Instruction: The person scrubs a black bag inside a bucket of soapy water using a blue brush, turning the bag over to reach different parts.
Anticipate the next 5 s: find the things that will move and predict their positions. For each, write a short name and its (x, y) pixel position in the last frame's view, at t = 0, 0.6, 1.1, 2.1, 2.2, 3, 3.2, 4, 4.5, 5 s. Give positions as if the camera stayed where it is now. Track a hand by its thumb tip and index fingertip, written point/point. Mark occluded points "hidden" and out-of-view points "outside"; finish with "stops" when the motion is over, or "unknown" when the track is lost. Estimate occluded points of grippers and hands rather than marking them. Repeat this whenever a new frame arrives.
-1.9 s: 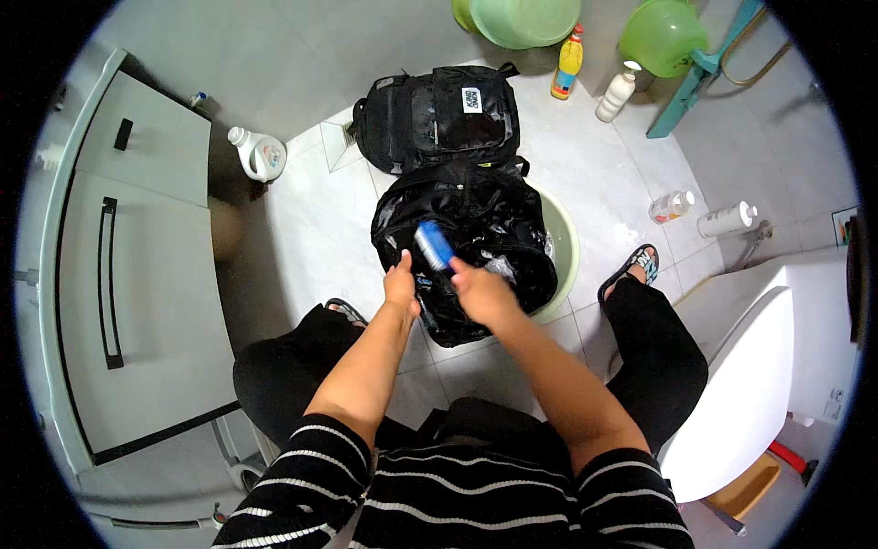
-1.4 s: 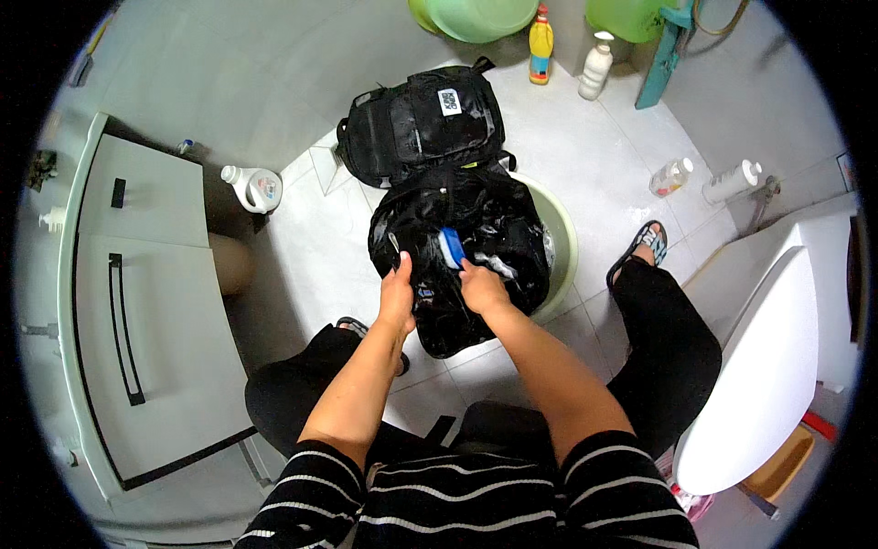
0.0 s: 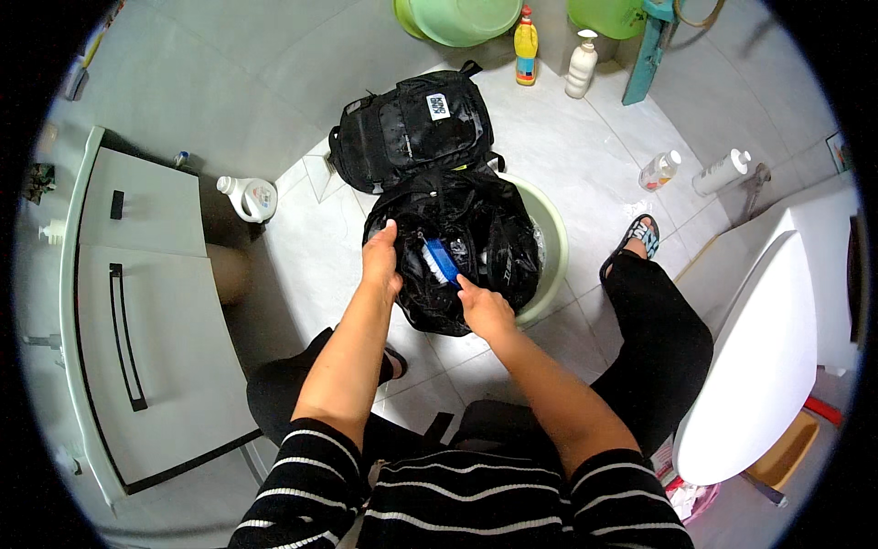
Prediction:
wet black backpack: (451, 248) (457, 252) (444, 254) (441, 256) (440, 256) (447, 254) (446, 256) (435, 264) (424, 261) (428, 258)
blue scrub brush: (440, 262) (465, 241) (420, 249) (473, 249) (457, 274) (432, 298) (462, 252) (457, 261) (483, 247) (505, 235)
left hand: (387, 218)/(404, 219) (400, 238)/(418, 253) (419, 271)/(420, 267) (429, 243)/(436, 242) (419, 235)/(425, 238) (409, 259)/(428, 264) (443, 264)/(463, 273) (449, 283)/(448, 269) (480, 282)/(483, 280) (440, 261)/(446, 259)
right hand: (460, 292)/(460, 275) (474, 273)/(479, 258) (444, 288)/(442, 269) (488, 288)/(489, 273) (478, 312)/(481, 292) (454, 335)/(453, 311) (476, 290)/(479, 268) (482, 301)/(477, 284) (481, 280)/(475, 274) (533, 255)/(522, 234)

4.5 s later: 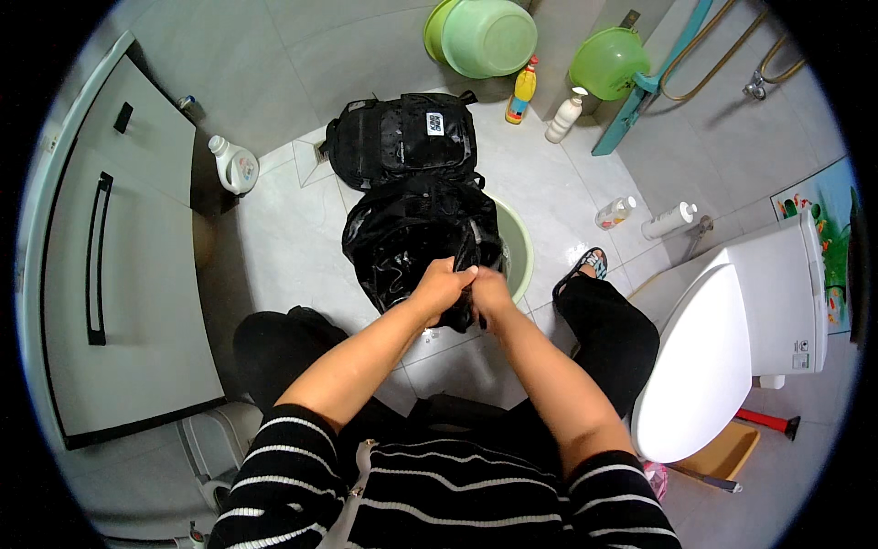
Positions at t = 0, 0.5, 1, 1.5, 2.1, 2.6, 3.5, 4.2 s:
blue scrub brush: (478, 243) (493, 239) (469, 261) (457, 256) (446, 266) (464, 266) (493, 259) (484, 249)
left hand: (477, 269)/(476, 270) (439, 248)/(440, 249) (422, 269)/(415, 279) (407, 241)/(410, 259) (434, 258)/(413, 264) (450, 253)/(436, 273) (479, 259)/(463, 243) (459, 253)/(454, 228)
right hand: (467, 273)/(460, 269) (515, 258)/(507, 241) (491, 274)/(480, 265) (484, 270)/(469, 253) (466, 277)/(468, 274) (484, 285)/(483, 287) (508, 267)/(515, 277) (503, 260)/(503, 260)

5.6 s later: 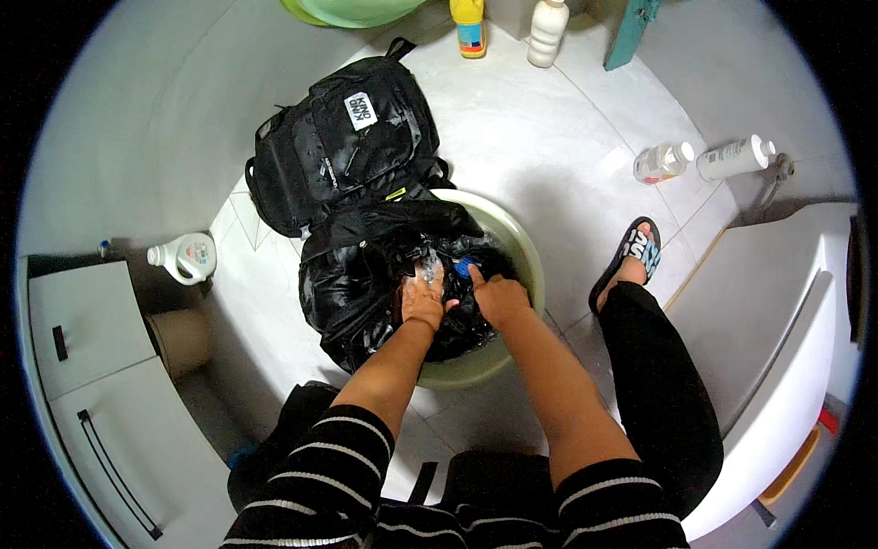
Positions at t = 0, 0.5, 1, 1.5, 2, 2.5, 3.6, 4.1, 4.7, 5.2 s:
blue scrub brush: (465, 269) (460, 287) (453, 275) (460, 264) (459, 265) hidden (454, 275) (457, 311) (438, 319) (462, 316)
left hand: (457, 302)/(436, 262) (437, 306)/(432, 270) (429, 295)/(430, 280) (442, 294)/(427, 263) (435, 278)/(425, 264) (433, 304)/(432, 281) (420, 293)/(407, 291) (430, 306)/(420, 304) (416, 303)/(412, 309) (410, 308)/(418, 307)
right hand: (488, 290)/(478, 264) (471, 316)/(472, 284) (464, 294)/(463, 260) (477, 280)/(477, 249) (467, 273)/(472, 251) (459, 298)/(466, 276) (479, 292)/(480, 288) (480, 309)/(475, 305) (458, 326)/(456, 322) (478, 313)/(482, 308)

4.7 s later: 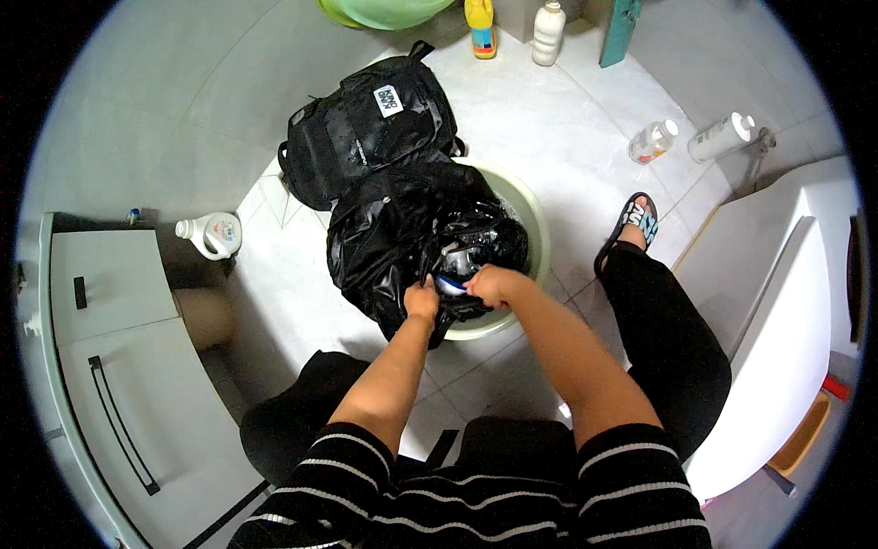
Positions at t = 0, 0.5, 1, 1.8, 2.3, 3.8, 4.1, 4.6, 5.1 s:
wet black backpack: (421, 247) (414, 251) (413, 253) (417, 253) (403, 264) (398, 265) (402, 262) (406, 259) (410, 254)
blue scrub brush: (451, 285) (473, 277) (474, 280) (451, 291) (455, 263) (455, 275) (462, 275) (414, 236) (403, 282)
left hand: (430, 275)/(427, 283) (426, 276)/(432, 279) (438, 276)/(446, 283) (443, 264)/(439, 272) (389, 239)/(398, 229) (418, 248)/(428, 246) (416, 240)/(423, 243) (349, 257)/(355, 266) (397, 287)/(386, 292)
right hand: (469, 291)/(467, 289) (488, 272)/(491, 271) (493, 290)/(495, 287) (468, 302)/(462, 302) (485, 274)/(487, 268) (470, 285)/(470, 277) (476, 294)/(480, 290) (476, 238)/(463, 230) (431, 312)/(429, 294)

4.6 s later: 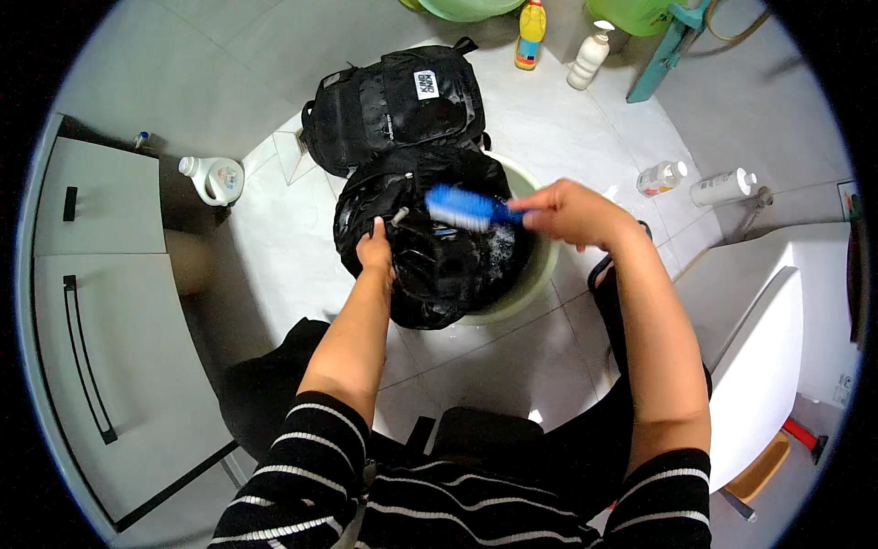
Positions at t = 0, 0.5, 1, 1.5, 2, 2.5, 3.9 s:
blue scrub brush: (469, 209) (430, 255) (470, 268) (432, 262) (465, 272) (447, 250) (498, 194)
left hand: (376, 220)/(378, 231) (422, 259)/(405, 262) (377, 230)/(372, 232) (368, 228)/(364, 231) (367, 239)/(363, 242) (366, 245)/(361, 248) (352, 219)/(334, 243)
right hand: (529, 225)/(514, 216) (452, 290)/(452, 273) (485, 297)/(485, 288) (444, 294)/(442, 279) (478, 297)/(478, 288) (460, 276)/(458, 266) (503, 243)/(517, 220)

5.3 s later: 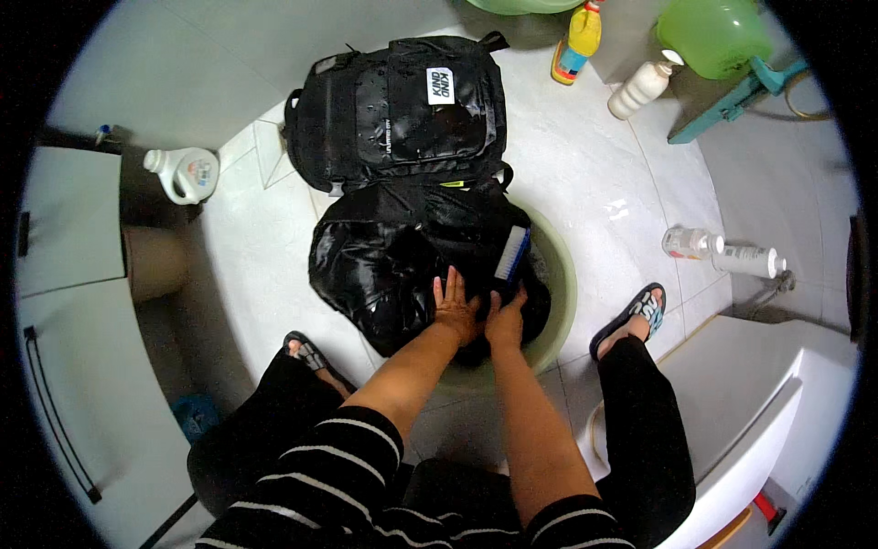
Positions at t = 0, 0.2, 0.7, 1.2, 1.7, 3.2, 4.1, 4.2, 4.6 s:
wet black backpack: (423, 266) (422, 268) (430, 264) (427, 266) (423, 278) (423, 284) (426, 357) (427, 336) (429, 344)
blue scrub brush: (513, 255) (516, 255) (520, 259) (409, 321) (421, 304) (398, 289) (500, 248) (460, 301) (543, 207)
left hand: (481, 326)/(476, 296) (481, 311)/(477, 289) (468, 239)/(456, 256) (393, 285)/(407, 285) (400, 344)/(399, 335) (375, 343)/(380, 326) (442, 266)/(442, 274) (410, 226)/(411, 224) (415, 245)/(424, 251)
right hand: (496, 294)/(525, 287) (497, 287)/(527, 282) (504, 304)/(527, 287) (425, 370)/(429, 342) (444, 342)/(444, 314) (429, 329)/(425, 301) (490, 337)/(511, 294) (453, 373)/(474, 336) (486, 292)/(545, 246)

